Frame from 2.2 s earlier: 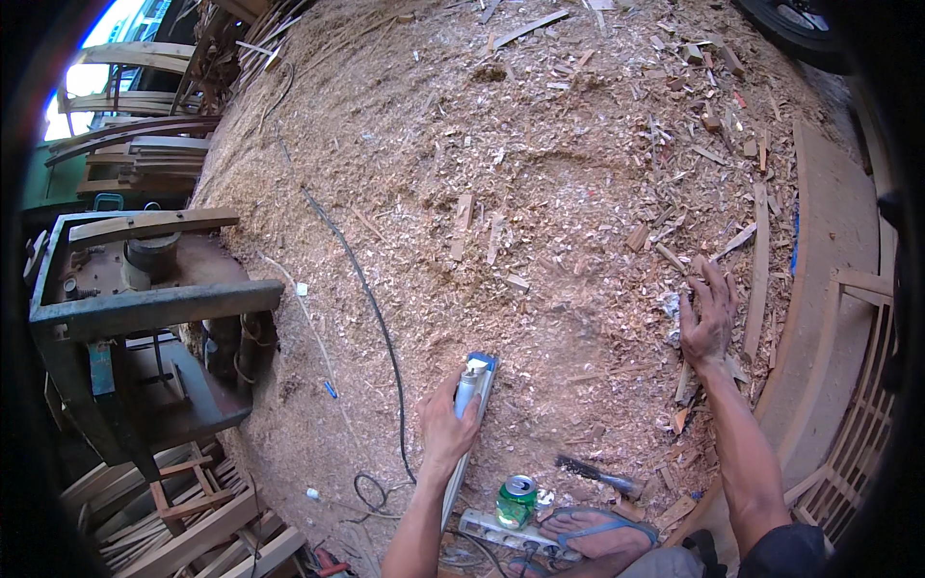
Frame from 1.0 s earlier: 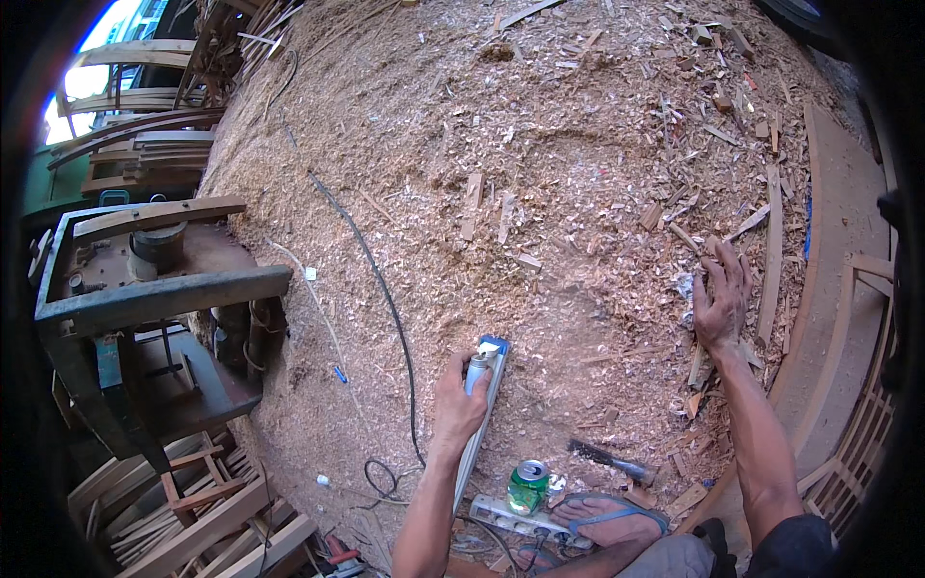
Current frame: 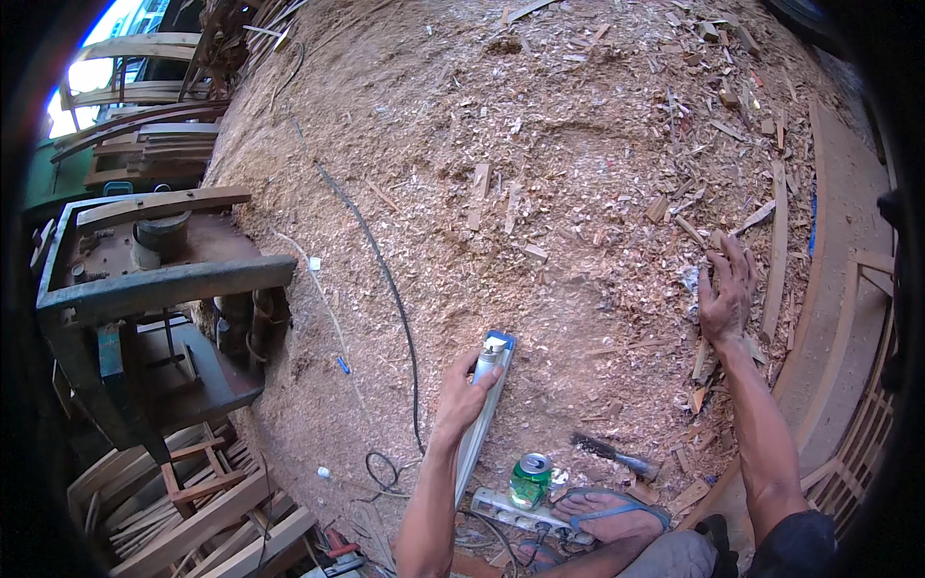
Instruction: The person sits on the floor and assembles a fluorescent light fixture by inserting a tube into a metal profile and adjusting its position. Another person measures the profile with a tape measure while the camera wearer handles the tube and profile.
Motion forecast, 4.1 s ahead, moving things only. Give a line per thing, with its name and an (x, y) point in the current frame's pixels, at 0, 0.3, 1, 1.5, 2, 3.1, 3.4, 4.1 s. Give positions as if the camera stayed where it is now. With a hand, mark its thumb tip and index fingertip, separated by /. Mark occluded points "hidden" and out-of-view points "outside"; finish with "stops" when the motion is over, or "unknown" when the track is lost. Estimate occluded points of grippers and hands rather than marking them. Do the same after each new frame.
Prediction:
fluorescent tube light fixture: (470, 448) (470, 448) (452, 475) (453, 483) (458, 480) (485, 467) stops
left hand: (501, 368)/(491, 349) (501, 368)/(491, 351) (502, 364)/(486, 349) (508, 359)/(484, 340) (415, 528)/(406, 520) (432, 564)/(426, 554) stops

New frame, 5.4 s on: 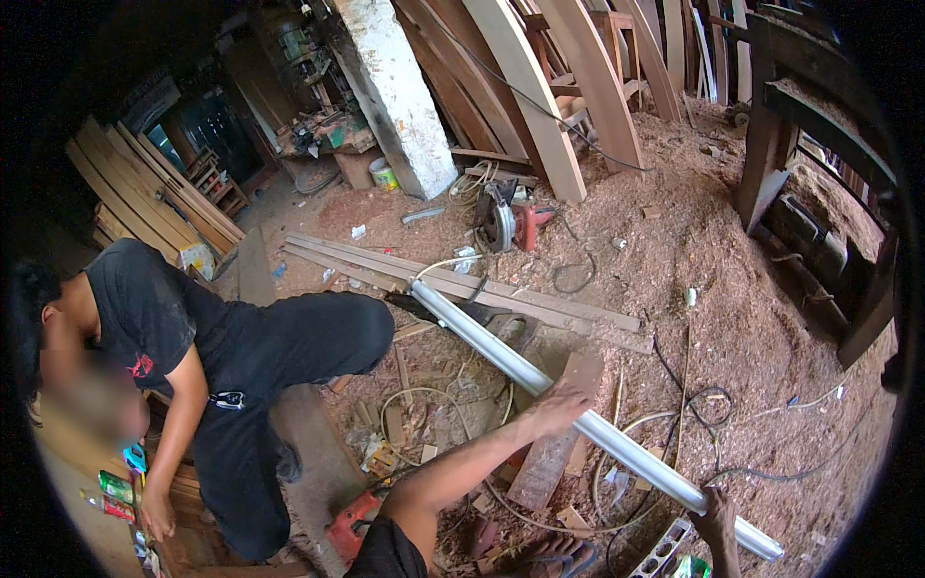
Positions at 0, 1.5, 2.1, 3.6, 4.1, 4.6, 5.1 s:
fluorescent tube light fixture: (561, 400) (657, 498) stops
white power cord with plug: (607, 529) (607, 529) (569, 570) (533, 537) (541, 551) (541, 547) outside
left hand: (568, 414)/(592, 400) (571, 554)/(575, 548) (549, 569)/(560, 568) (461, 574)/(448, 548) (364, 527)/(352, 488) (368, 528)/(350, 491) (554, 573)/(563, 548)
right hand: (689, 518)/(703, 492) outside/(681, 570) (640, 549)/(637, 544) outside outside outside outside

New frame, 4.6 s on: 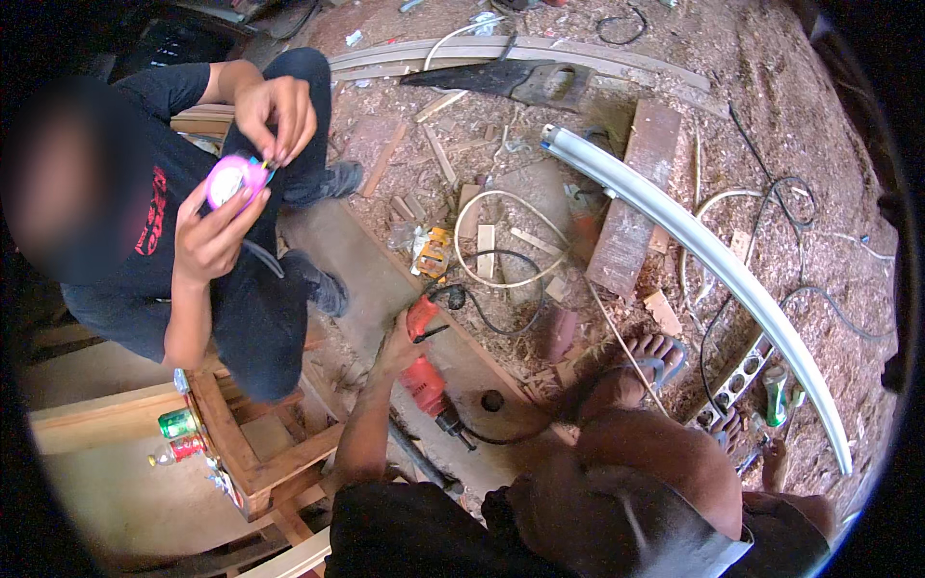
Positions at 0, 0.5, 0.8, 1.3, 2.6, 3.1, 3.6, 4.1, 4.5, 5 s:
white power cord with plug: (626, 348) (637, 405) (665, 417) (673, 432) (653, 411) (657, 408) (652, 405) (648, 400) stops
left hand: (429, 346)/(403, 307) (638, 383)/(649, 349) (660, 375)/(680, 355) (704, 413)/(715, 407) (713, 381)/(717, 375) (602, 269)/(602, 265) (584, 187)/(586, 196) (595, 187)/(595, 202) (602, 190)/(597, 208) (599, 192)/(596, 199)
right hand: (587, 477)/(586, 468) (779, 454)/(784, 450) (780, 428)/(786, 424) (783, 459)/(800, 439) (722, 390)/(727, 393) (758, 406)/(761, 399) (716, 463)/(699, 460) (714, 455)/(697, 455) (712, 454)/(697, 453) (707, 454)/(694, 451)

